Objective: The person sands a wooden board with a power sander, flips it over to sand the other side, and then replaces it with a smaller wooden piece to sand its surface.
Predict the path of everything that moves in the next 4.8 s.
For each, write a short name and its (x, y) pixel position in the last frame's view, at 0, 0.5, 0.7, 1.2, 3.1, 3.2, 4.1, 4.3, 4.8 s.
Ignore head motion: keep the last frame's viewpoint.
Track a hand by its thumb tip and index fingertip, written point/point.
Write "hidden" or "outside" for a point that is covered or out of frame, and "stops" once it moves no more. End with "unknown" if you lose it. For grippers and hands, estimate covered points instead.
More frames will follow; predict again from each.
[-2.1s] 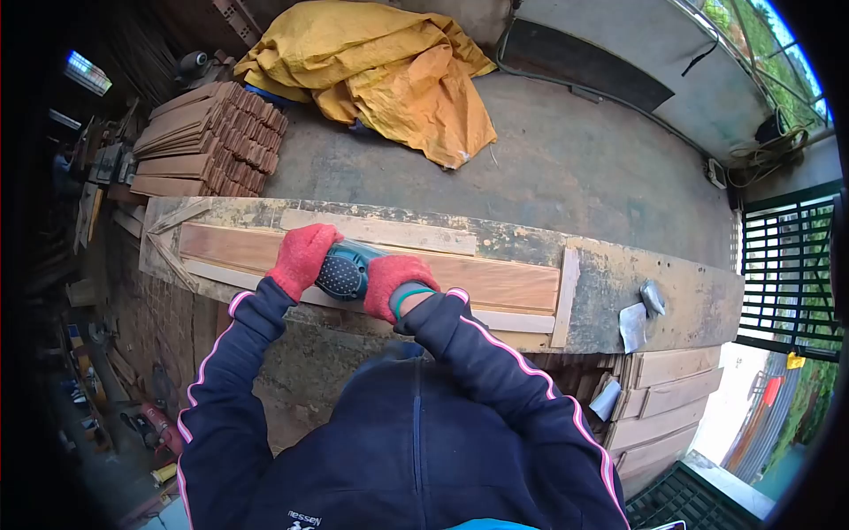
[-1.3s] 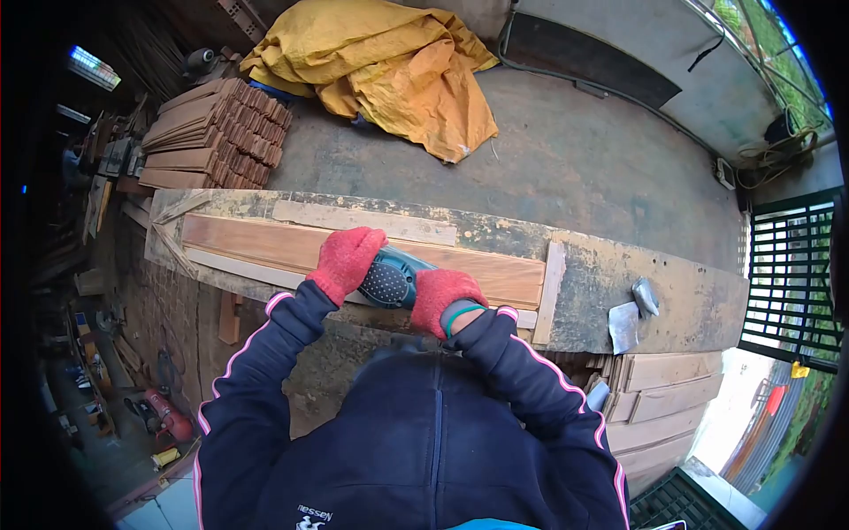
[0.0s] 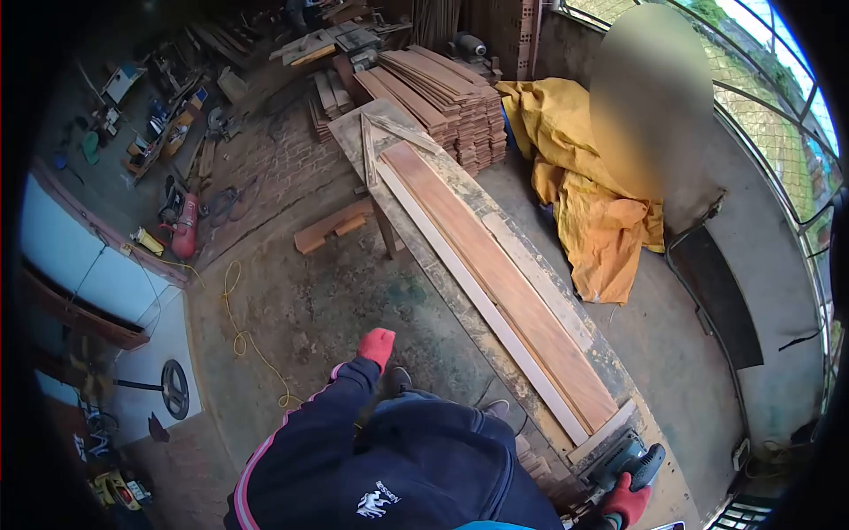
long reddish-brown wooden board: (501, 277) (501, 277) (501, 277) (501, 277) hidden (512, 111) (478, 264) (475, 261) (489, 285)
left hand: (393, 332)/(390, 335) (305, 341)/(304, 338) (294, 333)/(294, 332) (336, 205)/(337, 199) unknown
right hand: (624, 476)/(643, 481) (449, 343)/(480, 330) (450, 324)/(482, 312) (452, 303)/(487, 296) unknown

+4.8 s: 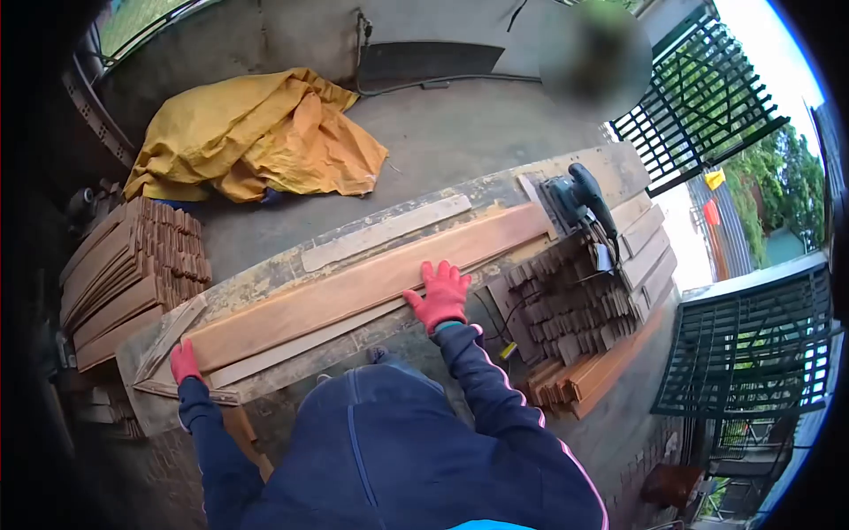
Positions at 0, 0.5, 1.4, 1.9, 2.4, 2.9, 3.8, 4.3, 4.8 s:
teal and black power sander: (577, 199) (577, 199) (577, 199) (577, 199) (577, 199) (577, 199) (574, 193) (573, 191) (528, 201)
long reddish-brown wooden board: (375, 282) (370, 270) (360, 279) (357, 283) (348, 280) (343, 287) (373, 277) stops
left hand: (184, 336)/(184, 344) (177, 332)/(181, 342) (256, 364)/(228, 362) (369, 391)/(340, 384) (360, 339)/(319, 337) (244, 315)/(212, 333) (431, 252)/(396, 241) (564, 232)/(552, 222) (601, 198)/(586, 174)
right hand: (411, 293)/(433, 262) (386, 291)/(407, 266) (438, 297)/(450, 265) (350, 340)/(336, 305) (410, 285)/(399, 254) (427, 277)/(419, 243) (585, 205)/(599, 185) (592, 207)/(591, 207) (566, 208)/(557, 199)

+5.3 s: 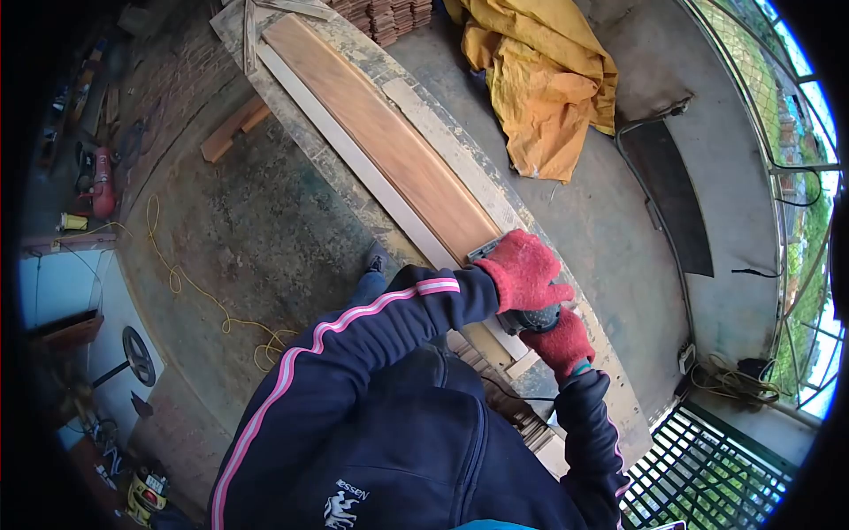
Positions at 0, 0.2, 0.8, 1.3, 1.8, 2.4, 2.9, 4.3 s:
teal and black power sander: (524, 302) (492, 255) (512, 281) (547, 329) (517, 286) (556, 314) (452, 186) (479, 225)
left hand: (566, 293)/(539, 274) (523, 223)/(494, 217) (544, 247)/(515, 246) (584, 316)/(560, 304) (549, 254)/(524, 252) (590, 294)/(563, 287) (489, 151)/(462, 156) (508, 185)/(483, 190)
right hand: (521, 330)/(533, 313) (484, 280)/(502, 267) (511, 308)/(522, 288) (541, 357)/(555, 342) (512, 314)/(527, 300) (556, 339)/(565, 325) (477, 226)/(483, 222) (498, 270)/(507, 256)

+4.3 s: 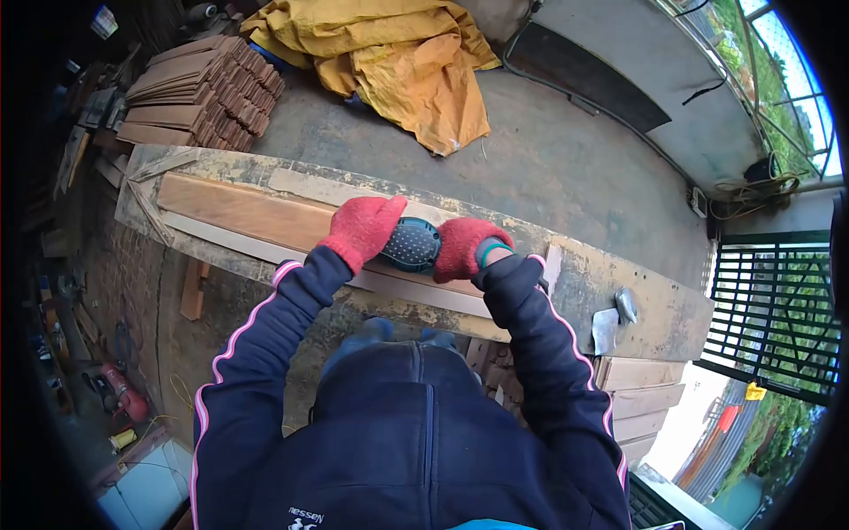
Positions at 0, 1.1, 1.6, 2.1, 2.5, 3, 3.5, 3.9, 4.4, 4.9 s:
teal and black power sander: (410, 244) (556, 284) (552, 295) (471, 275) (560, 295) (429, 252) (226, 208) (276, 224) (511, 287) (535, 296)
left hand: (400, 202)/(389, 217) (564, 243)/(544, 252) (555, 257)/(536, 266) (463, 234)/(452, 247) (565, 256)/(549, 268) (433, 217)/(411, 226) (219, 175)/(218, 188) (265, 189)/(263, 203) (522, 255)/(499, 261) (552, 275)/(531, 275)
right hand: (442, 275)/(446, 255) (573, 316)/(576, 300) (563, 322)/(564, 306) (507, 295)/(505, 286) (571, 325)/(576, 303) (439, 279)/(454, 259) (247, 219)/(258, 218) (301, 240)/(310, 236) (524, 308)/(530, 292) (546, 319)/(555, 300)

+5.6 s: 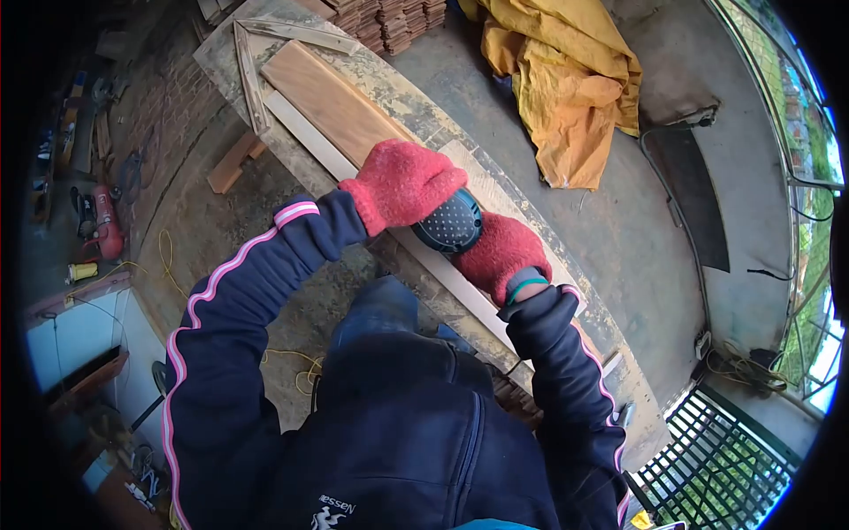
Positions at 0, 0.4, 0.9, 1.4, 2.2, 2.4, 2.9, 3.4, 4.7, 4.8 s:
teal and black power sander: (447, 219) (400, 174) (569, 348) (610, 395) (535, 310) (580, 358) (612, 407) (595, 356) (612, 405) (604, 393)
left hand: (454, 182)/(448, 180) (401, 145)/(406, 132) (591, 329)/(576, 324) (638, 392)/(624, 382) (566, 290)/(543, 285) (606, 348)/(593, 339) (639, 403)/(622, 387) (627, 350)/(608, 341) (632, 392)/(616, 389) (626, 381)/(609, 378)
right hand: (469, 249)/(472, 241) (425, 208)/(435, 202) (564, 368)/(573, 350) (601, 416)/(613, 399) (535, 337)/(537, 328) (573, 382)/(575, 373) (601, 418)/(605, 411) (591, 373)/(594, 362) (610, 414)/(612, 406) (604, 404)/(604, 395)

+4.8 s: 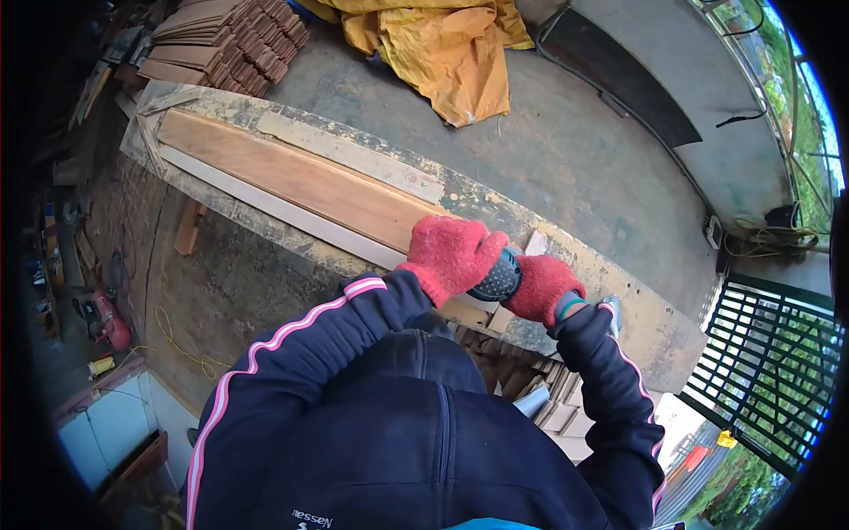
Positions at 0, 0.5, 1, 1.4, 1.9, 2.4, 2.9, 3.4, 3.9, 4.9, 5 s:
teal and black power sander: (492, 273) (522, 293) (406, 230) (445, 251) (524, 278) (330, 186) (228, 143) (332, 200) (483, 266) (439, 237) (471, 247)
left hand: (499, 240)/(478, 246) (533, 258)/(508, 263) (400, 189)/(393, 196) (444, 213)/(432, 219) (544, 247)/(517, 249) (319, 142)/(317, 155) (213, 106)/(217, 109) (305, 154)/(310, 156) (551, 276)/(530, 263) (504, 218)/(477, 222) (544, 244)/(518, 236)
right hand: (510, 291)/(514, 282) (529, 309)/(536, 297) (438, 251)/(443, 244) (471, 275)/(475, 264) (534, 307)/(545, 287) (356, 216)/(373, 201) (242, 166)/(258, 155) (357, 233)/(370, 214) (528, 315)/(529, 295) (500, 278)/(500, 257) (528, 294)/(525, 273)

